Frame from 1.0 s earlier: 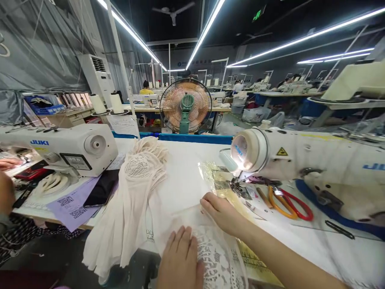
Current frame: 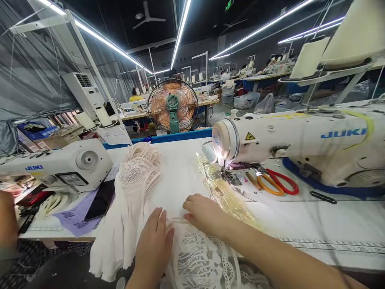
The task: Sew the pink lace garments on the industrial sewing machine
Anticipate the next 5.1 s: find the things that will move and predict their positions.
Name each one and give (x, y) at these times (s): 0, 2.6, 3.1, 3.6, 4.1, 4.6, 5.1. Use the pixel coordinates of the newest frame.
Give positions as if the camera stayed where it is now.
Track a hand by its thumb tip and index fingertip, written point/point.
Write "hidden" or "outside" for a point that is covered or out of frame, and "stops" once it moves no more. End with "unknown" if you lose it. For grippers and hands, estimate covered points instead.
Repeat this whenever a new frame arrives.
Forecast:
pale pink lace bra: (196, 253) (213, 241) (226, 245) (233, 248) (226, 247) (228, 248) (227, 252)
left hand: (169, 228)/(168, 214) (203, 192)/(202, 183) (206, 190)/(207, 185) (218, 238)/(222, 219) (198, 230)/(190, 229) (207, 235)/(214, 223) (207, 246)/(218, 230)

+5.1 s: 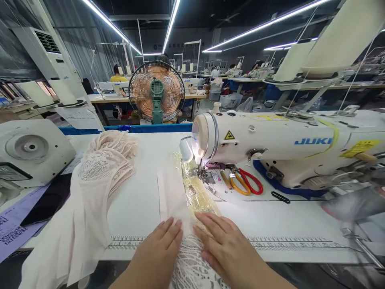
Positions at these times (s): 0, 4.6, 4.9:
pale pink lace bra: (189, 257) (205, 216) (206, 216)
left hand: (169, 252)/(184, 232) (201, 195)/(200, 182) (204, 201)/(202, 190)

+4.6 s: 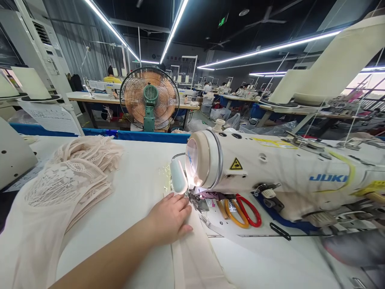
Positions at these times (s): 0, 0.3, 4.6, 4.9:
pale pink lace bra: (196, 261) (197, 263) (186, 242) (185, 242)
left hand: (191, 229)/(192, 209) (195, 240)/(193, 222) (175, 219)/(171, 212) (171, 219)/(169, 212)

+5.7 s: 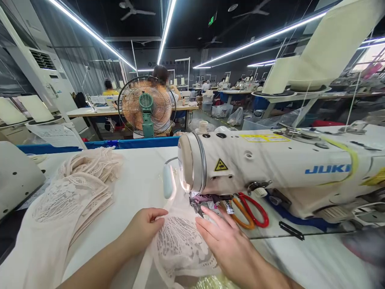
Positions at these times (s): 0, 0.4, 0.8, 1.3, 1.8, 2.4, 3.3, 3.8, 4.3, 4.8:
pale pink lace bra: (179, 243) (180, 242) (185, 242) (195, 248) (196, 254) (193, 251) (190, 242) (187, 237) (176, 248) (184, 234)
left hand: (167, 219)/(169, 214) (165, 215)/(169, 211) (172, 226)/(179, 220) (193, 237)/(197, 221) (193, 238)/(197, 222) (192, 233)/(195, 219) (188, 222)/(191, 210) (186, 219)/(188, 210) (189, 227)/(191, 220) (175, 242)/(194, 243)
right hand: (209, 239)/(194, 226) (209, 237)/(193, 226) (207, 237)/(193, 227) (211, 240)/(196, 230) (213, 244)/(198, 234) (214, 244)/(199, 235) (214, 245)/(199, 234) (211, 246)/(198, 236) (205, 255)/(194, 240) (214, 234)/(201, 230)

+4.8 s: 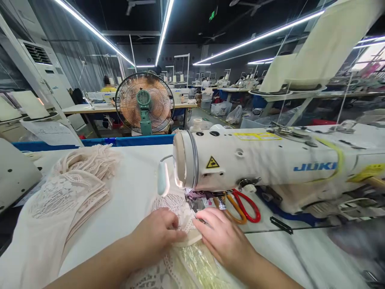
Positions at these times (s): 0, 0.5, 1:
pale pink lace bra: (177, 229) (171, 219) (166, 219)
left hand: (169, 236)/(188, 237) (190, 267)/(196, 250) (184, 243)/(194, 230)
right hand: (206, 229)/(194, 225) (202, 240)/(198, 248) (201, 234)/(190, 233)

